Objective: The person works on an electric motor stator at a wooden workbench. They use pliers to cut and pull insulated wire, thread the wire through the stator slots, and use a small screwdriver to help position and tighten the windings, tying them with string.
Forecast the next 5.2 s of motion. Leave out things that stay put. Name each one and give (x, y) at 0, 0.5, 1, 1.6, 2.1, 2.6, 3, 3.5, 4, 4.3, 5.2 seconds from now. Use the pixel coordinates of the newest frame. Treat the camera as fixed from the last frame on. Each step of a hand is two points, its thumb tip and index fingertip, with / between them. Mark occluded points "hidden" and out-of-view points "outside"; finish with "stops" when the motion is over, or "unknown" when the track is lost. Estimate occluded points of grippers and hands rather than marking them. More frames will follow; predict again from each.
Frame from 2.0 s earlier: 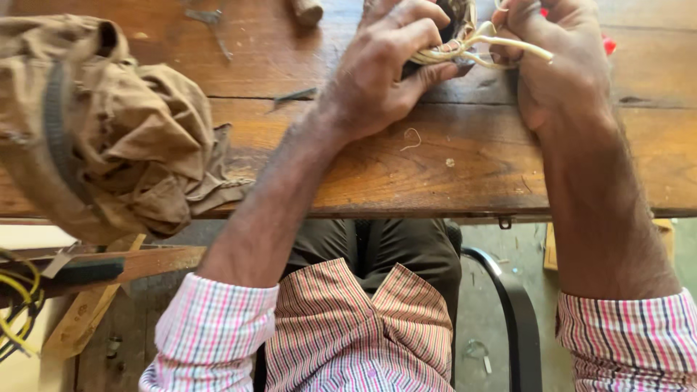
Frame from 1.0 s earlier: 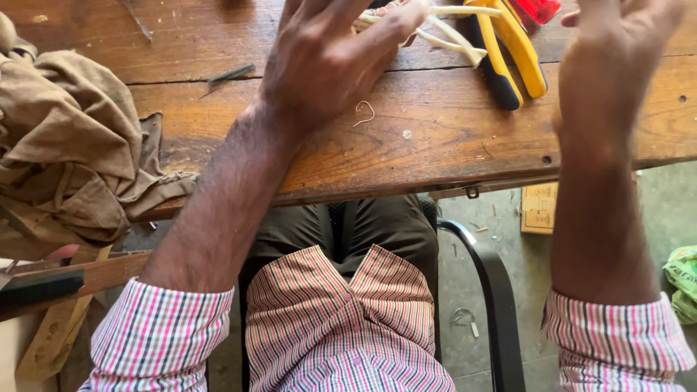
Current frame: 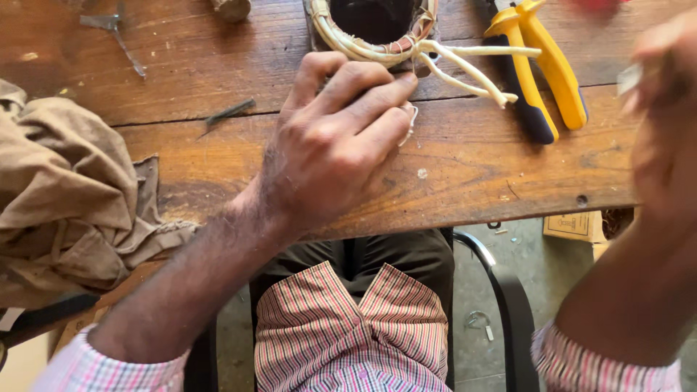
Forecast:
motor stator with cream lead wires: (372, 20) outside outside outside outside outside outside outside outside outside outside
small yellow tester screwdriver: (632, 78) (475, 122) (480, 101) (481, 106) outside outside outside outside outside outside (564, 77)
long white tying string: (411, 118) (402, 93) (402, 66) (402, 77) (407, 83) (404, 54) (404, 54) (404, 54) (401, 65) (410, 60) (415, 55)
left hand: (398, 127)/(400, 113) (394, 110)/(386, 98) (382, 101)/(380, 92) (399, 105)/(384, 94) (398, 105)/(389, 99) (396, 89)/(392, 29) (397, 62)/outside (396, 65)/outside (388, 77)/outside (382, 84)/outside (394, 77)/(370, 18)
right hand: (603, 65)/(601, 72) (440, 98)/(483, 94) (443, 79)/(489, 84) (441, 87)/(480, 92) outside outside outside outside outside outside outside

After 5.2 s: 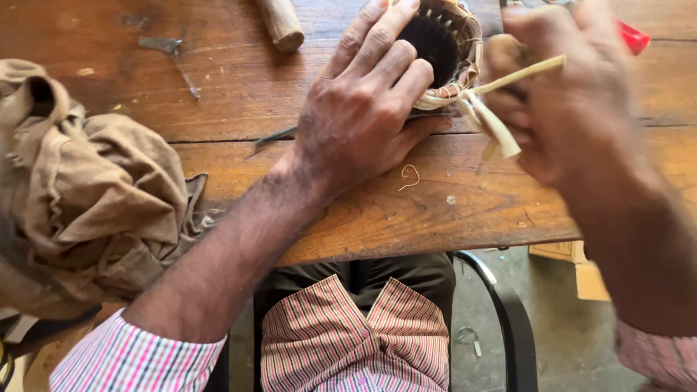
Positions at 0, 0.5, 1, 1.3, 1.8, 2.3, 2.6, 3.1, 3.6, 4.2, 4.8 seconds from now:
motor stator with cream lead wires: (429, 52) (430, 35) (423, 28) (412, 29) (410, 33) (409, 40) (406, 40) (409, 48) (413, 48) (414, 47) (414, 35)
small yellow tester screwdriver: (595, 136) (664, 182) (499, 117) (510, 150) (513, 132) (496, 159) (535, 132) (536, 113) (550, 68) (500, 39) (518, 138)
long white tying string: (466, 107) (469, 105) (460, 80) (461, 99) (416, 48) (437, 28) (414, 15) (417, 27) (423, 24) (419, 42) (453, 124)
left hand: (437, 120)/(422, 68) (462, 89)/(455, 65) (460, 56)/(445, 44) (447, 51)/(434, 45) (422, 46)/(418, 31) (432, 50)/(414, 41) (414, 27)/(395, 29) (423, 37)/(403, 40) (428, 35)/(408, 41) (431, 9)/(394, 45) outside/(385, 35)
right hand: (520, 15)/(526, 7) (626, 187)/(632, 153) (461, 90)/(489, 68) (458, 128)/(470, 120) (454, 102)/(460, 77) (451, 141)/(455, 115) (548, 96)/(496, 118) (568, 99)/(529, 104) (582, 32)/(540, 67) outside/(498, 28) (546, 44)/(540, 119)

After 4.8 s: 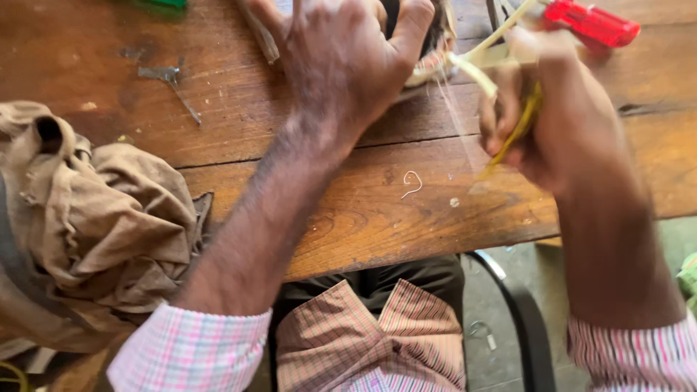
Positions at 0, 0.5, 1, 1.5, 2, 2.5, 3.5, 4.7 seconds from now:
motor stator with cream lead wires: (408, 38) (407, 25) (389, 15) (405, 25) (407, 20) (407, 24) (401, 17) (405, 27)
small yellow tester screwdriver: (516, 128) (546, 214) (560, 171) (548, 159) (521, 104) (531, 69) (551, 178) (506, 117)
long white tying string: (453, 120) (446, 105) (435, 55) outside (435, 13) (432, 11) (448, 125) (422, 100)
left hand: outside/(380, 40) (454, 68)/(411, 28) (415, 93)/(409, 88) outside outside outside (443, 121)/(425, 50) (416, 158)/(427, 151)
right hand: (536, 38)/(537, 109) (550, 175)/(524, 219) (624, 164)/(543, 145) (597, 157)/(532, 132) (534, 96)/(510, 93) (499, 62)/(491, 61) (568, 170)/(536, 172) (521, 95)/(494, 113)

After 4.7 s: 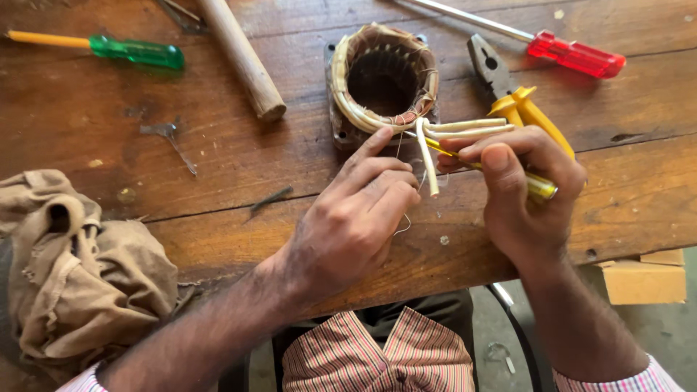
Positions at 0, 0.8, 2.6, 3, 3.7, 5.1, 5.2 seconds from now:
small yellow tester screwdriver: (485, 166) (482, 117) (436, 83) (497, 167) (451, 192) stops
left hand: (399, 206)/(409, 199) (368, 147)/(372, 127) (391, 135)/(384, 116) (389, 151)/(391, 136) (384, 153)/(382, 138) (383, 155)/(387, 142) (383, 155)/(387, 142)
right hand: (496, 147)/(474, 159) (467, 96)/(453, 120) (463, 47)/(474, 50) (514, 160)/(514, 148) (433, 182)/(439, 161) (438, 179)/(444, 156) (439, 178)/(445, 157)

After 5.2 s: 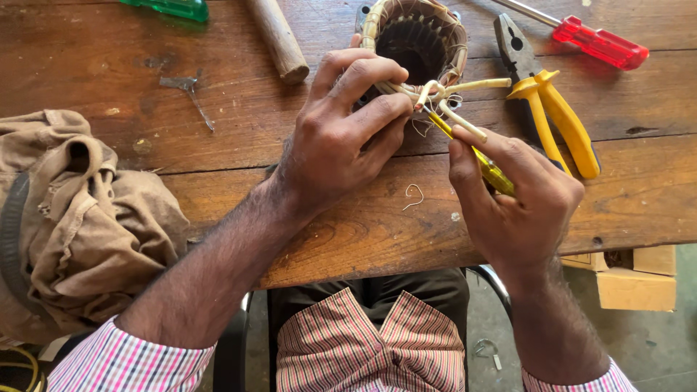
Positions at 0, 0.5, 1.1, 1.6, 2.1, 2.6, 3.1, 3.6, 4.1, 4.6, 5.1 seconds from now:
small yellow tester screwdriver: (472, 155) (430, 134) (410, 305) (477, 147) (443, 118) (451, 133) (460, 149) (469, 133) (467, 135) (480, 168) (492, 199)
long white tying string: (421, 120) (422, 130) (422, 142) (423, 138) (413, 115) (446, 72) (446, 72) (443, 140) (444, 142) (433, 160) (421, 179)
left hand: (403, 120)/(410, 105) (407, 119)/(398, 50) (418, 128)/(412, 114) (434, 203)/(426, 193) (395, 210)/(416, 158) (425, 121)/(415, 76) (401, 121)/(402, 73) (392, 122)/(392, 65) (393, 120)/(391, 70) (390, 121)/(399, 81) (468, 316)/(456, 279)
right hand: (459, 143)/(467, 121) (433, 137)/(425, 149) (427, 315)/(415, 300) (454, 144)/(463, 119) (457, 140)/(451, 117) outside (458, 159)/(456, 130) (456, 143)/(456, 111) (441, 148)/(440, 117) unknown

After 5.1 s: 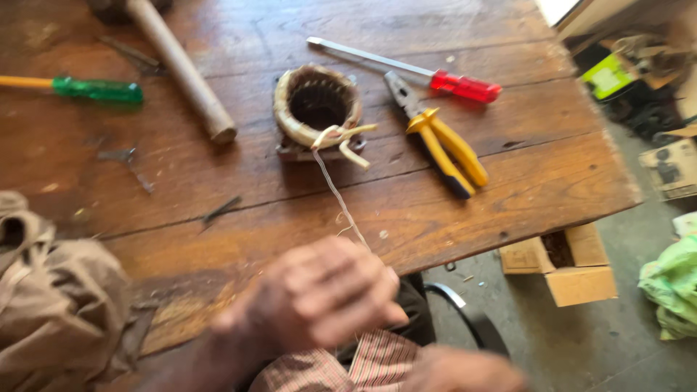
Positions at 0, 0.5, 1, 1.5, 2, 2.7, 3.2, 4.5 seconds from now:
small yellow tester screwdriver: (403, 212) (419, 235) (356, 179) (340, 165) (349, 178) (356, 176) (352, 163) (477, 233)
long white tying string: (342, 205) (353, 246) (268, 196) stops
left hand: (393, 311)/(376, 281) outside/(421, 389) (284, 129)/(285, 90) (307, 158)/(311, 114) (309, 157)/(300, 118) (313, 162)/(304, 119) (308, 168)/(300, 114) (331, 164)/(315, 133)
right hand: outside (411, 248)/(408, 225) (344, 182)/(344, 157) (328, 162)/(326, 137) (342, 176)/(338, 155) (357, 162)/(343, 164) (337, 171)/(336, 152) (449, 204)/(457, 188)

